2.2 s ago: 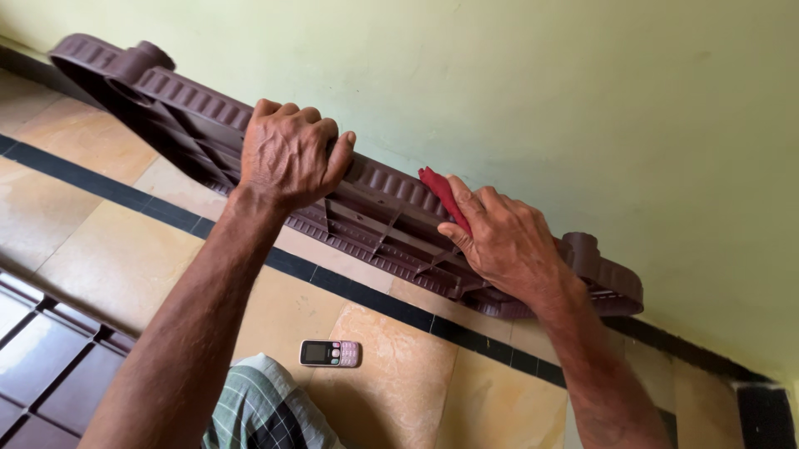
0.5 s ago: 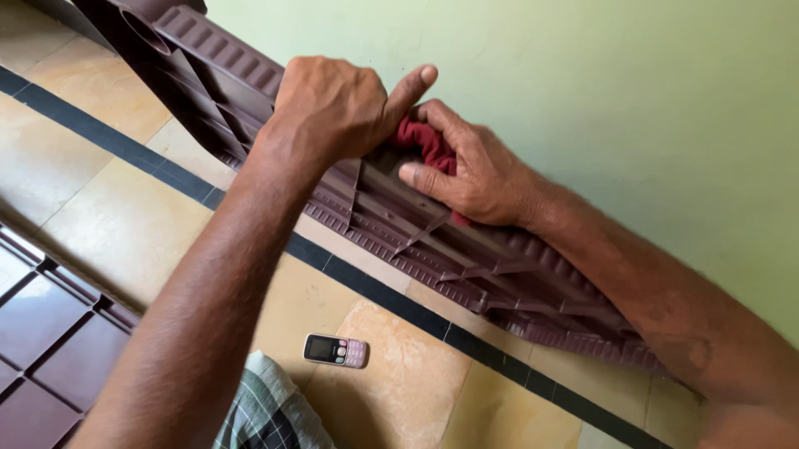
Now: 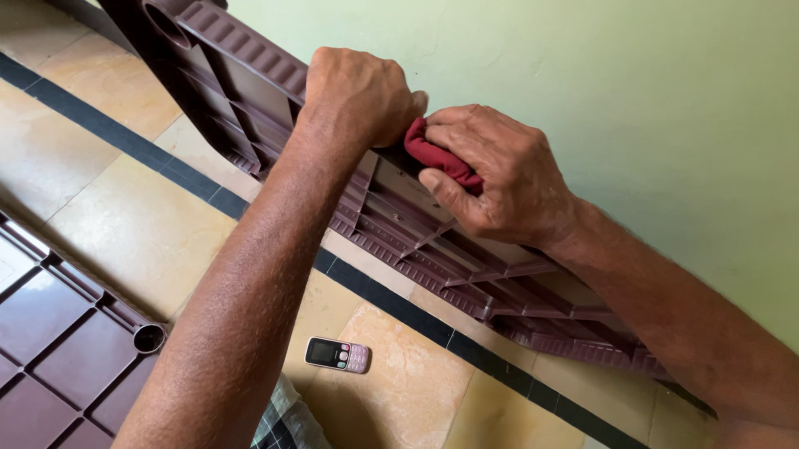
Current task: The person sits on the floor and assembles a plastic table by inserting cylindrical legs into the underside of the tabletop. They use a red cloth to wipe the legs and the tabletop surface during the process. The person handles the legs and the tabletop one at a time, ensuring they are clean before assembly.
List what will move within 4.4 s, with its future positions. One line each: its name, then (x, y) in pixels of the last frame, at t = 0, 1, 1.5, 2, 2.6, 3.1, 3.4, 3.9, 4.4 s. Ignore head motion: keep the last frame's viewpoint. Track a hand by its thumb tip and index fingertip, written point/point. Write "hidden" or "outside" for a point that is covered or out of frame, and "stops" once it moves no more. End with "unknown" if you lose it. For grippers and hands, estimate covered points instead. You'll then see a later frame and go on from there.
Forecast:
maroon plastic tabletop panel: (399, 222) (404, 226) (401, 220) (401, 222) (397, 225) (400, 226) (401, 221) (405, 205) (435, 220)
red cloth: (437, 155) (439, 161) (441, 159) (432, 155) (433, 155) (434, 155) (436, 150) (435, 136) (454, 136)
left hand: (422, 92)/(370, 118) (425, 96)/(428, 11) (423, 90)/(400, 8) (421, 95)/(437, 16) (424, 95)/(427, 35) (422, 94)/(427, 36) (424, 88)/(427, 30) (424, 80)/(403, 51) (398, 110)/(401, 79)
right hand: (416, 172)/(427, 134) (425, 178)/(428, 140) (439, 186)/(429, 125) (439, 160)/(432, 137) (441, 162)/(436, 140) (442, 164)/(435, 139) (441, 159)/(437, 135) (449, 149)/(448, 124) (464, 154)/(462, 119)

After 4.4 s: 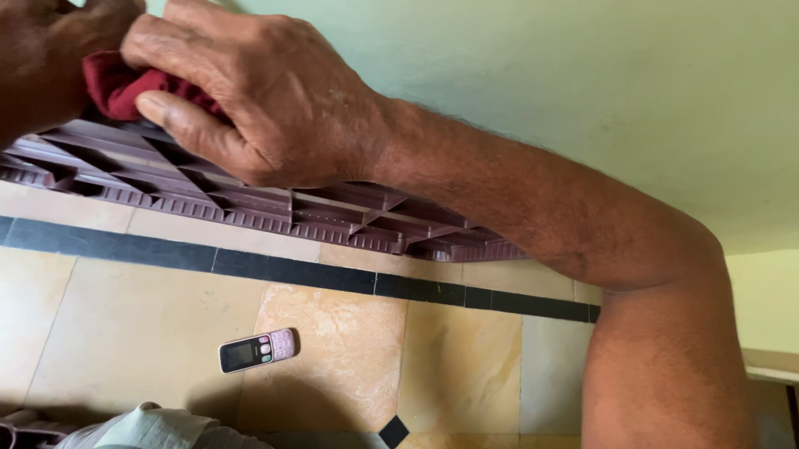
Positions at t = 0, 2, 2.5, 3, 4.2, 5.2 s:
maroon plastic tabletop panel: (243, 193) (241, 201) (241, 210) (253, 185) (244, 182) (119, 186)
red cloth: (131, 87) (109, 100) (117, 111) (136, 89) (205, 27) outside
left hand: (155, 70)/(130, 27) (116, 44)/(105, 25) unknown
right hand: (159, 108)/(137, 58) (137, 120)/(113, 75) (161, 138)/(142, 92) (173, 129)/(162, 93) (170, 68)/(153, 24) outside

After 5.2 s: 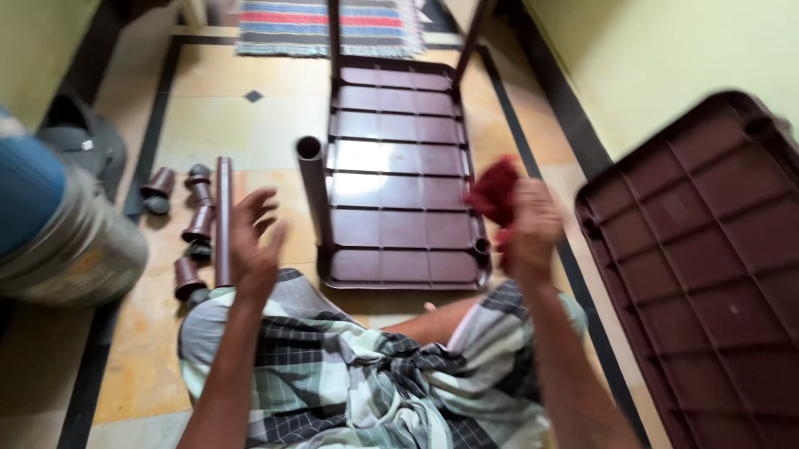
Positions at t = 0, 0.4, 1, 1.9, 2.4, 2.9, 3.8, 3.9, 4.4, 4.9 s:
red cloth: (496, 197) (218, 142) (251, 173) (257, 180) (258, 170) (292, 158) (346, 232) (348, 230) (357, 222) (371, 243)
maroon plastic tabletop with legs: (399, 175) (370, 179) (373, 158) (378, 181) (379, 186) (391, 179) stops
left hand: (288, 222)/(267, 192) (319, 201)/(296, 179) (326, 198)/(314, 187) (320, 216)/(309, 212) (322, 217)/(311, 205) (313, 259)/(301, 232) (304, 264)/(308, 244) stops
right hand: (529, 182)/(515, 192) (237, 155)/(243, 149) (261, 148)/(267, 166) (268, 141)/(263, 170) (280, 142)/(265, 162) (317, 132)/(303, 147) (354, 228)/(344, 221) (337, 214)/(331, 201) (379, 229)/(373, 219) (385, 256)/(384, 244)

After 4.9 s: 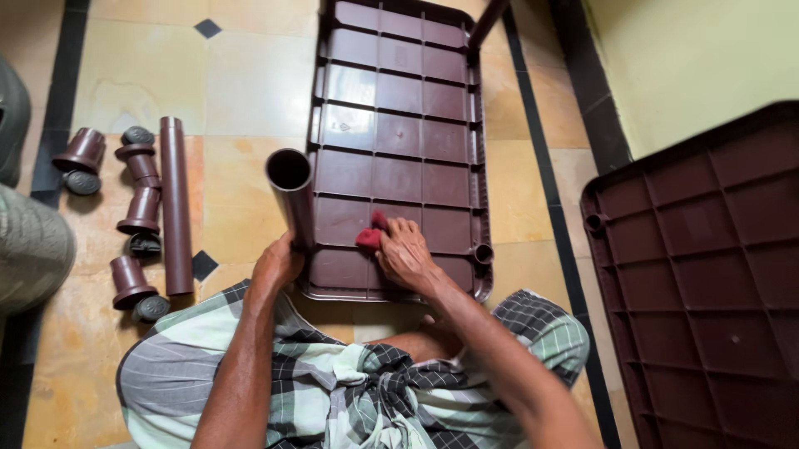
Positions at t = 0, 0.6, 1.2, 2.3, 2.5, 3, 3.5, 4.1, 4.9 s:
red cloth: (372, 232) (327, 248) (321, 248) (391, 253) (369, 266) (425, 213) (430, 248) (424, 221) (428, 222)
right hand: (387, 248)/(387, 234) (337, 262)/(334, 251) (325, 264)/(329, 254) (405, 267)/(406, 259) (379, 279)/(379, 270) (429, 240)/(432, 223) (425, 269)/(429, 263) (434, 243)/(434, 235) (430, 251)/(433, 239)

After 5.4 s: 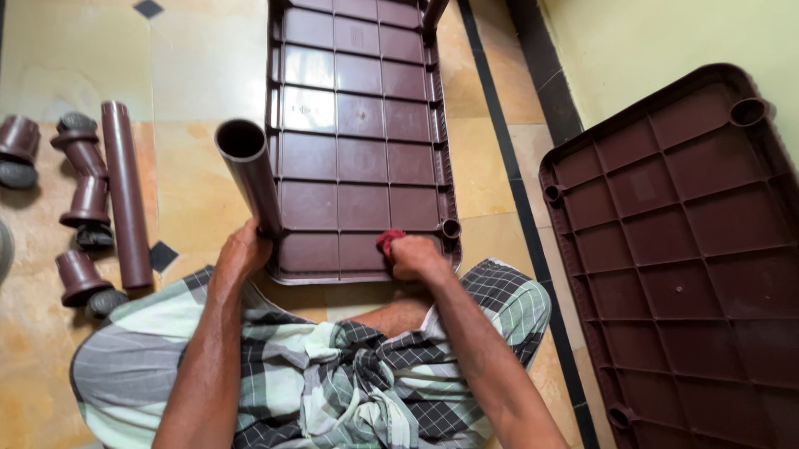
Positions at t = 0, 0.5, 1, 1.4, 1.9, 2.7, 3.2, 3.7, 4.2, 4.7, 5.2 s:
red cloth: (390, 241) (400, 206) (394, 147) (374, 124) (302, 128) (277, 125) (275, 157) (275, 189) (298, 218) (290, 244) (325, 283)
left hand: (265, 241)/(263, 219) (266, 242)/(265, 222) (268, 247)/(260, 218) (270, 247)/(259, 224) (273, 246)/(259, 223) (274, 249)/(257, 218) (277, 249)/(256, 230) (272, 249)/(252, 227) (272, 237)/(277, 237) (275, 239)/(274, 236) (266, 248)/(272, 229)
right hand: (401, 264)/(397, 257) (406, 218)/(405, 215) (404, 172)/(406, 164) (381, 145)/(381, 133) (316, 153)/(307, 133) (278, 155)/(281, 148) (285, 187)/(282, 179) (280, 216)/(278, 213) (302, 249)/(296, 219) (269, 278)/(282, 273) (340, 287)/(335, 281)

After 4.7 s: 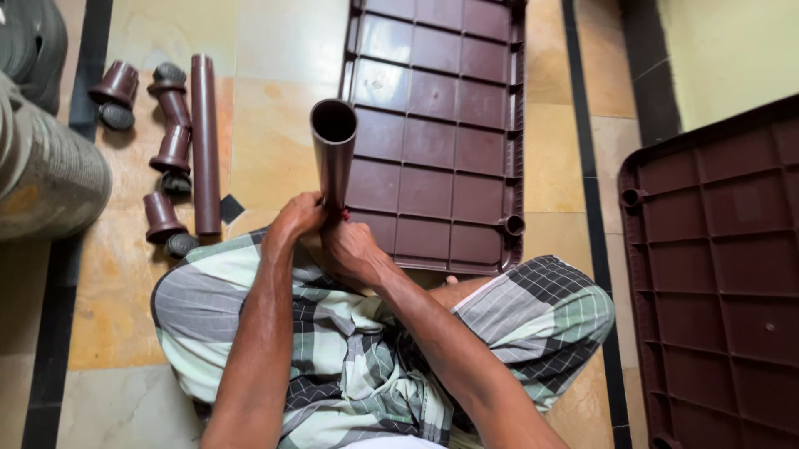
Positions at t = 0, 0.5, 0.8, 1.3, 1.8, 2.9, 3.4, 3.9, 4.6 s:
red cloth: (345, 215) (372, 257) (345, 251) (424, 209) (413, 203) (369, 188) (366, 220) (366, 226) (418, 220)
maroon plastic tabletop with legs: (433, 115) (431, 121) (431, 121) (431, 125) (417, 119) (394, 97) stops
left hand: (331, 207)/(330, 203) (321, 214)/(329, 196) (320, 216)/(330, 198) (317, 208)/(322, 192) (306, 198)/(303, 184) (334, 215)/(329, 205) (335, 221)/(331, 207) (333, 220)/(332, 206) (345, 226)/(334, 204)
right hand: (320, 244)/(333, 241) (387, 265)/(382, 258) (362, 262)/(371, 262) (437, 230)/(434, 220) (431, 234)/(427, 196) (383, 217)/(378, 209) (373, 235)/(373, 227) (374, 241)/(384, 239) (427, 228)/(434, 233)

